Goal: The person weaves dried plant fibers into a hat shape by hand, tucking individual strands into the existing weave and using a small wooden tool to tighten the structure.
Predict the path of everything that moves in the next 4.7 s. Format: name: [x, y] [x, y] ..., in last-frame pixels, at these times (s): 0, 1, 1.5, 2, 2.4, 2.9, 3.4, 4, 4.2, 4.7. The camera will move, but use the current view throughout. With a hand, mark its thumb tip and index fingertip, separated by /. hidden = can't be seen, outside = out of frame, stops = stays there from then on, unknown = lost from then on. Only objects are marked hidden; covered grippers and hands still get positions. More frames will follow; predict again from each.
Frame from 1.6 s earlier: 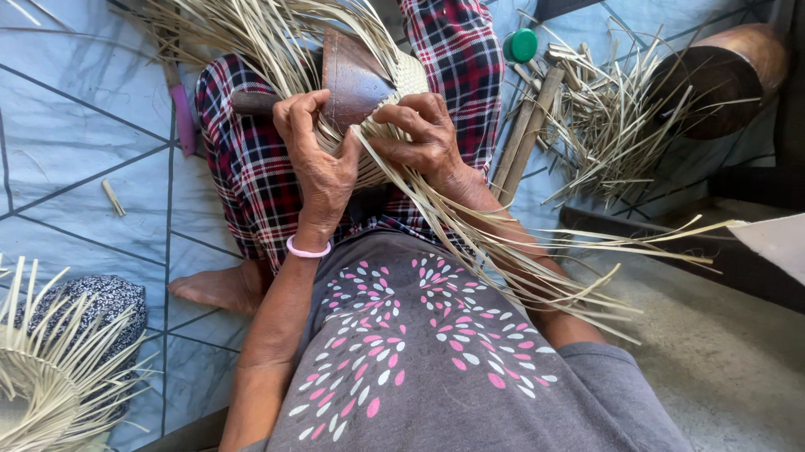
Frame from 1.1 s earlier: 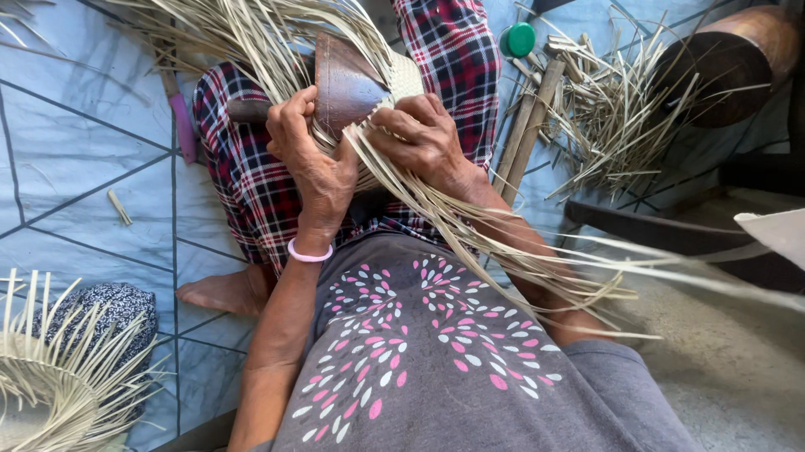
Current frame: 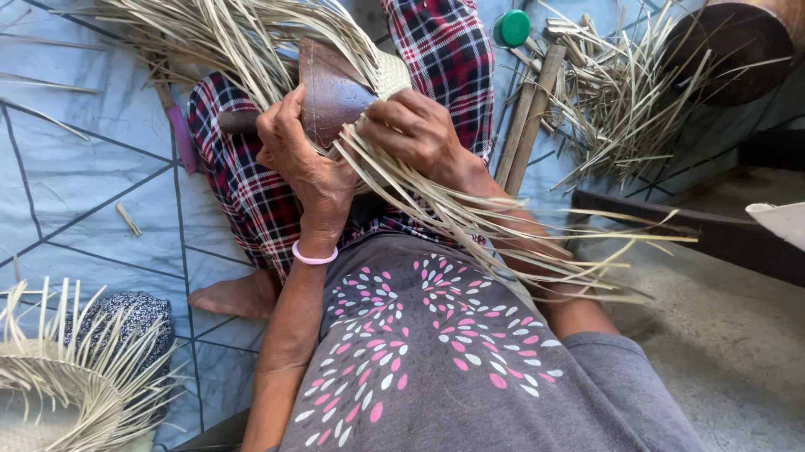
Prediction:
partly woven straw hat on wooden mold: [352, 100] [358, 96] [362, 97] [369, 98] [368, 104] [374, 104] [373, 127] [355, 116] [354, 112] [366, 110]
left hand: [353, 126]/[299, 91] [364, 114]/[316, 64] [381, 107]/[320, 54] [394, 99]/[330, 41] [379, 112]/[338, 35] [375, 88]/[370, 85] outside outside outside [399, 148]/[384, 89]
right hand: [360, 138]/[358, 123] [375, 135]/[373, 121] [382, 131]/[380, 118] [391, 135]/[386, 109] [380, 102]/[393, 98] [367, 155]/[381, 123] [425, 169]/[423, 164] [508, 147]/[507, 144] [535, 155]/[492, 178] [538, 215]/[522, 214]

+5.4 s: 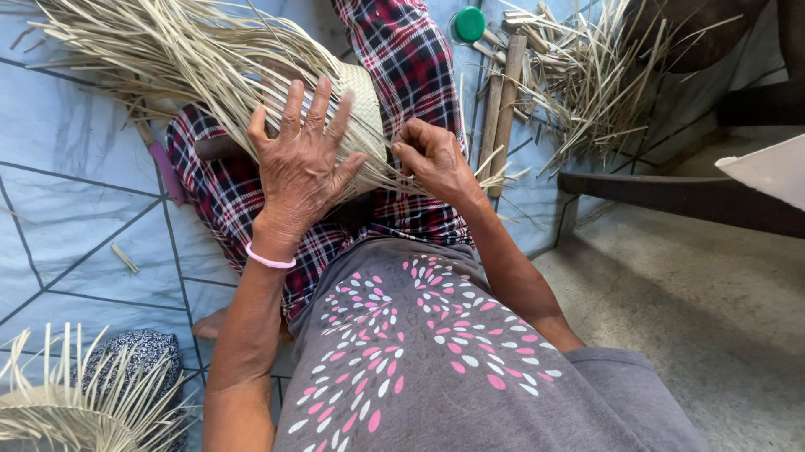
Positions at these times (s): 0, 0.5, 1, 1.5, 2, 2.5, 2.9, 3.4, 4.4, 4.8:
partly woven straw hat on wooden mold: [330, 119] [328, 115] [332, 118] [334, 118] [326, 116] [318, 112] [311, 130] [310, 108] [298, 139] [301, 139]
left hand: [370, 151]/[351, 94] [356, 140]/[338, 95] [359, 142]/[349, 99] [369, 144]/[350, 98] [369, 148]/[370, 108] [363, 144]/[351, 129] [286, 146]/[261, 139] [312, 145]/[270, 136] [257, 193]/[274, 208] [259, 188]/[275, 205]
right hand: [394, 143]/[402, 153] [363, 98]/[365, 116] [369, 105]/[371, 114] [498, 156]/[487, 155] [376, 106]/[377, 104] [347, 85]/[346, 96] [329, 103]/[344, 103] [286, 174]/[285, 187] [312, 156]/[302, 151] [312, 162]/[301, 153]

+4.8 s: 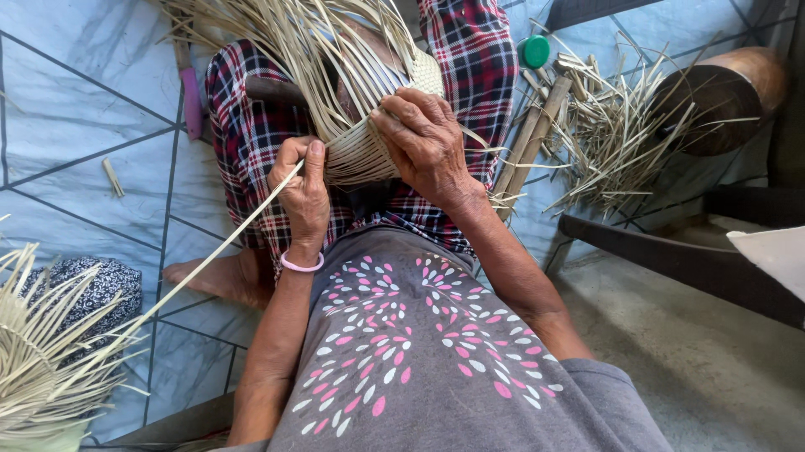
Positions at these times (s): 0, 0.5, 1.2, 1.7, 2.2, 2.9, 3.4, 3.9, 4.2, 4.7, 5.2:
single long dried fiber strand: [233, 239] [219, 240] [115, 129] hidden hidden hidden hidden hidden hidden hidden hidden
left hand: [310, 139]/[318, 161] [316, 140]/[320, 160] [66, 120]/[72, 121] [216, 201]/[213, 192] [212, 142]/[237, 131] [339, 132]/[334, 122] [414, 65]/[386, 51] outside outside [339, 101]/[328, 87] [339, 102]/[328, 86]
right hand: [379, 127]/[371, 115] [338, 131]/[355, 125] [340, 148]/[359, 136] [337, 147]/[359, 136] [328, 153]/[353, 135] [432, 225]/[441, 211] outside/[490, 4] [414, 86]/[427, 93] [421, 86]/[426, 93] [413, 89]/[429, 98] [409, 88]/[431, 100]

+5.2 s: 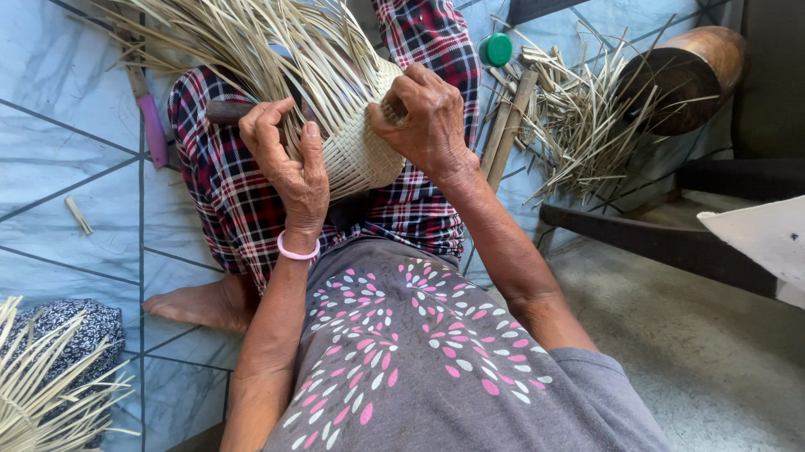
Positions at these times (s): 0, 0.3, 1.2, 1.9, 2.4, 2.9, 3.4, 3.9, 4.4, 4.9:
partly woven straw hat on wooden mold: [345, 119] [343, 121] [346, 122] [344, 127] [341, 125] [341, 128] [341, 129] [350, 127] stops
small glass bottle with green cap: [496, 50] [496, 50] [496, 50] [496, 50] [496, 50] [496, 50] [496, 50] [496, 50] [493, 50] [455, 208]
left hand: [306, 123]/[293, 107] [306, 124]/[293, 109] [306, 128]/[294, 110] [305, 129]/[293, 111] [305, 128]/[292, 110] [305, 128]/[293, 112] [306, 129]/[290, 113] [323, 141]/[280, 114] stops
right hand: [377, 99]/[400, 110] [371, 106]/[398, 111] [360, 117]/[398, 117] [355, 124]/[396, 122] [349, 128]/[393, 122] [344, 128]/[390, 122] [343, 137]/[384, 129] [481, 85]/[502, 68] [469, 49]/[499, 31] [446, 223]/[484, 190]

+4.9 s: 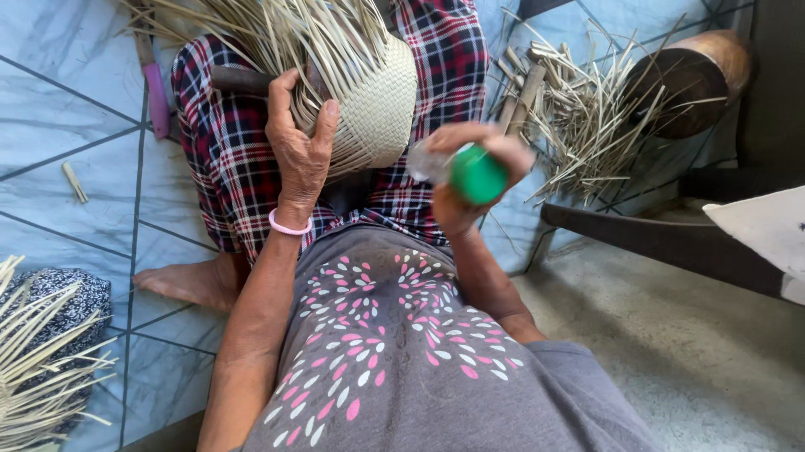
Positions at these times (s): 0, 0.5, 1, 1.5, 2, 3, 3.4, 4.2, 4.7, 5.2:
partly woven straw hat on wooden mold: [357, 98] [348, 91] [340, 83] [332, 79] [334, 85] [334, 77] [336, 77] [343, 82] [349, 86] [351, 89]
small glass bottle with green cap: [458, 168] [393, 170] [376, 135] [368, 124] [380, 174] [365, 112] [380, 75] [410, 51] [412, 126] [401, 126]
right hand: [448, 181]/[489, 148] [374, 214]/[378, 149] [355, 185]/[355, 112] [350, 163]/[362, 96] [377, 228]/[383, 154] [392, 167]/[361, 91] [434, 117]/[384, 49] [460, 95]/[419, 57] [453, 171]/[407, 112] [430, 164]/[393, 107]

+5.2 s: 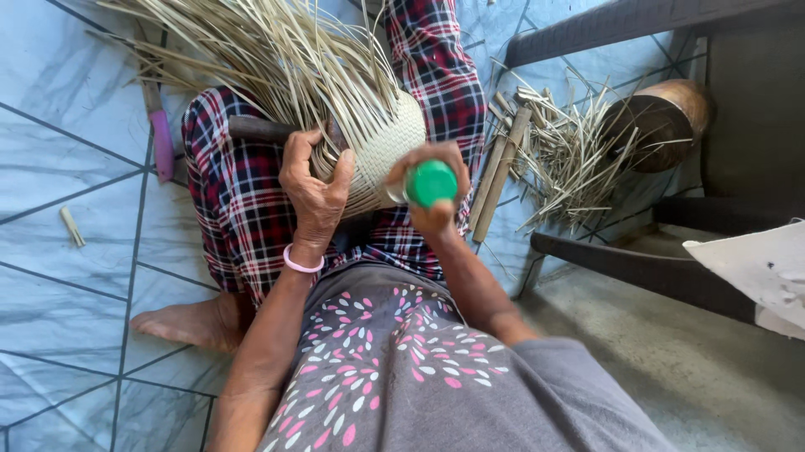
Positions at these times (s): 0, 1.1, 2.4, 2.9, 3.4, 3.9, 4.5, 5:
small glass bottle with green cap: [423, 185] [419, 158] [471, 170] [466, 158] [454, 180] [454, 164] [434, 95] [427, 88]
right hand: [450, 219]/[411, 164] [464, 193]/[418, 132] [522, 200]/[476, 147] [501, 185]/[472, 134] [490, 208]/[456, 157] [488, 174]/[455, 139] [462, 80]/[427, 64] [465, 67]/[422, 56]

